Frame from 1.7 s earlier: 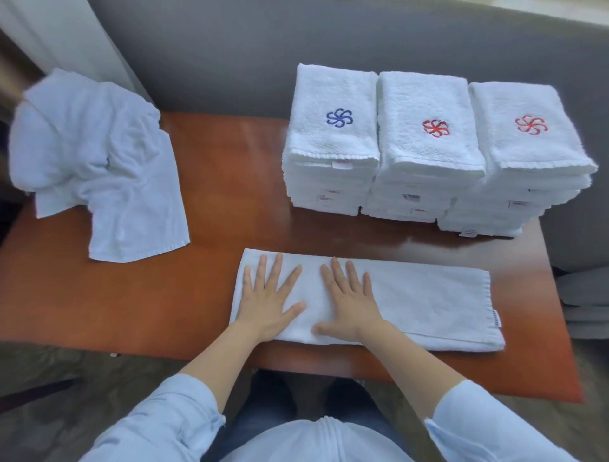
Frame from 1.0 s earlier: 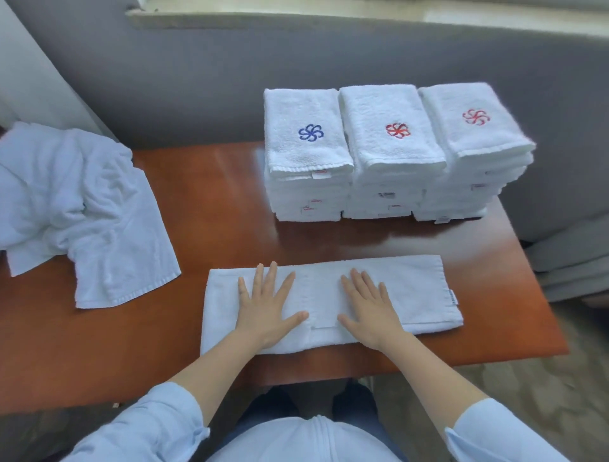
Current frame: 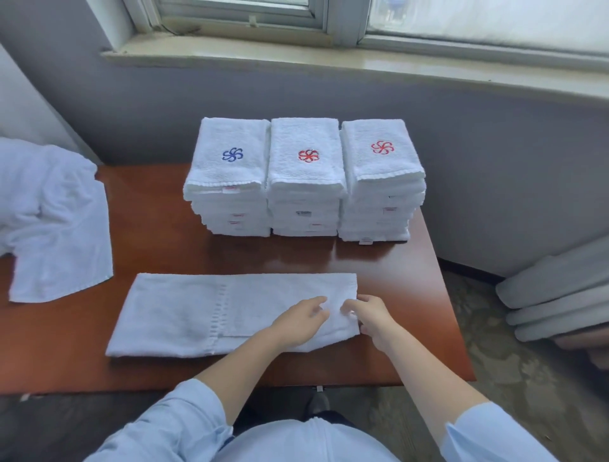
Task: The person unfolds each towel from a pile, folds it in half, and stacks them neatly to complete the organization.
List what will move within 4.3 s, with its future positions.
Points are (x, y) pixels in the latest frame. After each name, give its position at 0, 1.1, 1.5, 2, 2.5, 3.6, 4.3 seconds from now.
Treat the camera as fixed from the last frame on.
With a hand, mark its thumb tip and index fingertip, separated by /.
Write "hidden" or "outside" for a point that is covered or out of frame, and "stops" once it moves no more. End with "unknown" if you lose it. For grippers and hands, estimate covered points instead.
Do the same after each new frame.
white towel with blue flower emblem: (238, 312) (173, 311) (178, 314) (177, 315) (178, 315) (214, 327) (209, 309)
left hand: (325, 307)/(326, 295) (137, 284)/(144, 287) (125, 302)/(124, 290) (155, 332)/(167, 288) (154, 324)/(170, 282) (179, 330)/(187, 301) (170, 305)/(194, 268)
right hand: (344, 313)/(347, 308) (188, 303)/(179, 281) (180, 317)/(191, 282) (181, 319)/(199, 285) (184, 322)/(199, 282) (232, 342)/(268, 315) (229, 328)/(239, 287)

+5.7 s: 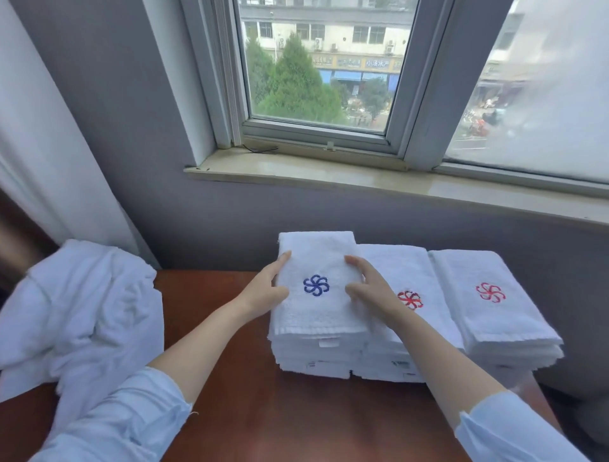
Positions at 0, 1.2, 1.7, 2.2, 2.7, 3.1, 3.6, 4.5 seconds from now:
white towel: (109, 348) (109, 348) (109, 348) (109, 348) (105, 357) (93, 409) outside outside
left hand: (278, 295)/(289, 254) (193, 349)/(199, 316) (72, 404)/(74, 372) (65, 349)/(68, 320) (73, 340)/(81, 322) (98, 341)/(81, 357) (34, 366)/(35, 397) (235, 447)/(264, 412)
right hand: (351, 292)/(344, 259) (237, 321)/(216, 296) (130, 370)/(120, 342) (93, 339)/(112, 315) (112, 326)/(112, 327) (98, 377)/(94, 380) (142, 350)/(129, 316) (368, 434)/(355, 413)

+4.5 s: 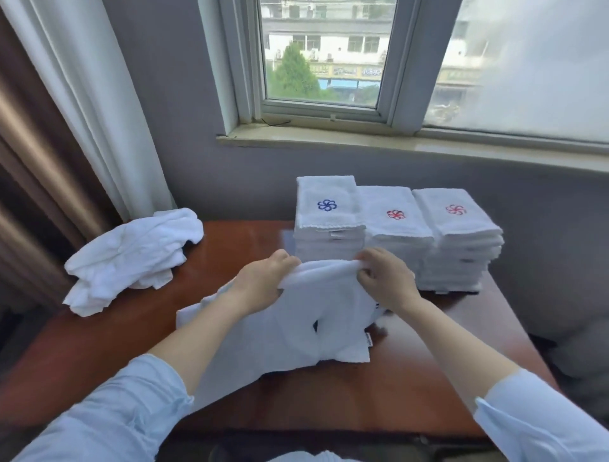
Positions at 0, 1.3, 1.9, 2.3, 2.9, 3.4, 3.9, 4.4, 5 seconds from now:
white towel: (290, 319) (310, 376) (358, 361) (393, 360) (394, 354) (378, 318) (366, 329) (361, 302) (353, 322)
left hand: (277, 286)/(295, 267) (351, 319)/(352, 311) (413, 318)/(405, 310) (425, 309)/(421, 295) (306, 333)/(302, 315) (242, 373)/(225, 350) (240, 373)/(239, 379) (232, 253)/(239, 256) (232, 315)/(227, 302)
right hand: (365, 271)/(356, 263) (389, 335)/(382, 333) (478, 316)/(475, 315) (491, 310)/(478, 301) (349, 325)/(334, 311) (272, 322)/(270, 300) (262, 326)/(259, 323) (259, 276)/(262, 272) (279, 324)/(277, 314)

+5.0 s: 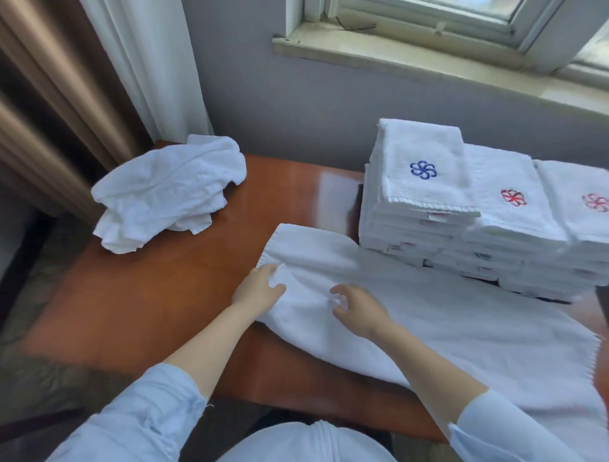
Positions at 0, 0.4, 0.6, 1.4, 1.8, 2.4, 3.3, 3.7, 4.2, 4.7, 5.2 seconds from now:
white towel: (423, 319) (421, 327) (417, 324) (400, 331) (398, 325) (423, 338) (440, 353) (472, 354) (478, 355) (477, 355) (467, 350)
left hand: (282, 284)/(275, 265) (244, 295)/(236, 296) (243, 295)/(236, 298) (359, 323)/(364, 305) (448, 374)/(449, 345) (453, 341)/(450, 332) (522, 418)/(520, 372) (487, 376)/(484, 359) (353, 356)/(358, 330) (342, 334)/(346, 331) (332, 347)/(315, 299)
right hand: (336, 306)/(332, 290) (325, 321)/(329, 305) (332, 324)/(330, 324) (419, 343)/(409, 328) (526, 385)/(515, 361) (572, 377)/(557, 371) (570, 431)/(554, 378) (547, 394)/(531, 355) (434, 363)/(415, 343) (426, 337)/(422, 339) (392, 356)/(385, 325)

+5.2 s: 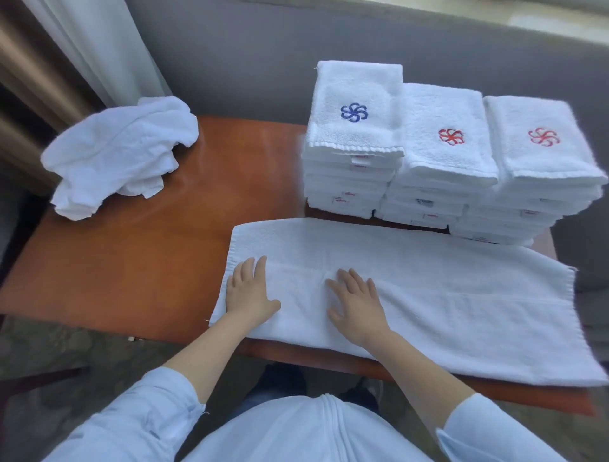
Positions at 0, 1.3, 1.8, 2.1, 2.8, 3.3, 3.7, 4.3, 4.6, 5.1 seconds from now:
white towel: (404, 295) (389, 293) (382, 304) (377, 301) (393, 331) (376, 326) (369, 325) (393, 322) (399, 321) (401, 326)
left hand: (277, 298)/(261, 254) (269, 237)/(271, 215) (274, 243)/(292, 233) (262, 235)/(278, 233) (223, 318)/(239, 305) (257, 335)/(258, 308) (377, 345)/(393, 325) (466, 319)/(465, 315) (475, 345)/(477, 312) (408, 328)/(402, 292)
right hand: (331, 303)/(329, 276) (333, 249)/(333, 222) (346, 252)/(342, 244) (358, 252)/(350, 243) (337, 337)/(333, 329) (381, 362)/(379, 333) (440, 361)/(436, 336) (521, 352)/(527, 355) (527, 337)/(534, 342) (456, 335)/(440, 300)

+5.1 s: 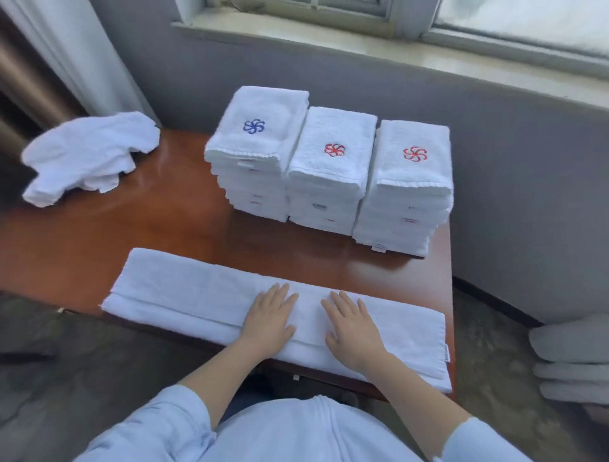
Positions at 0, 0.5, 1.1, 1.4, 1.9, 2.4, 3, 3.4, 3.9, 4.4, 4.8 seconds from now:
white towel: (285, 316) (274, 316) (260, 311) (259, 303) (252, 299) (292, 308) (311, 314) (311, 312) (268, 296) (257, 294) (254, 294)
left hand: (294, 319)/(296, 287) (204, 289)/(206, 261) (155, 272)/(158, 246) (141, 255)/(137, 246) (176, 243)/(178, 242) (232, 258)/(247, 255) (263, 306)/(269, 271) (261, 308)/(271, 276) (215, 291)/(222, 255) (225, 289)/(229, 251) (302, 317)/(317, 288)
right hand: (332, 328)/(325, 296) (219, 303)/(223, 271) (172, 310)/(194, 265) (171, 301)/(192, 256) (169, 242)/(172, 248) (257, 299)/(256, 278) (295, 311)/(325, 285) (278, 313)/(295, 280) (230, 299)/(249, 265) (243, 308)/(259, 272) (339, 316)/(361, 291)

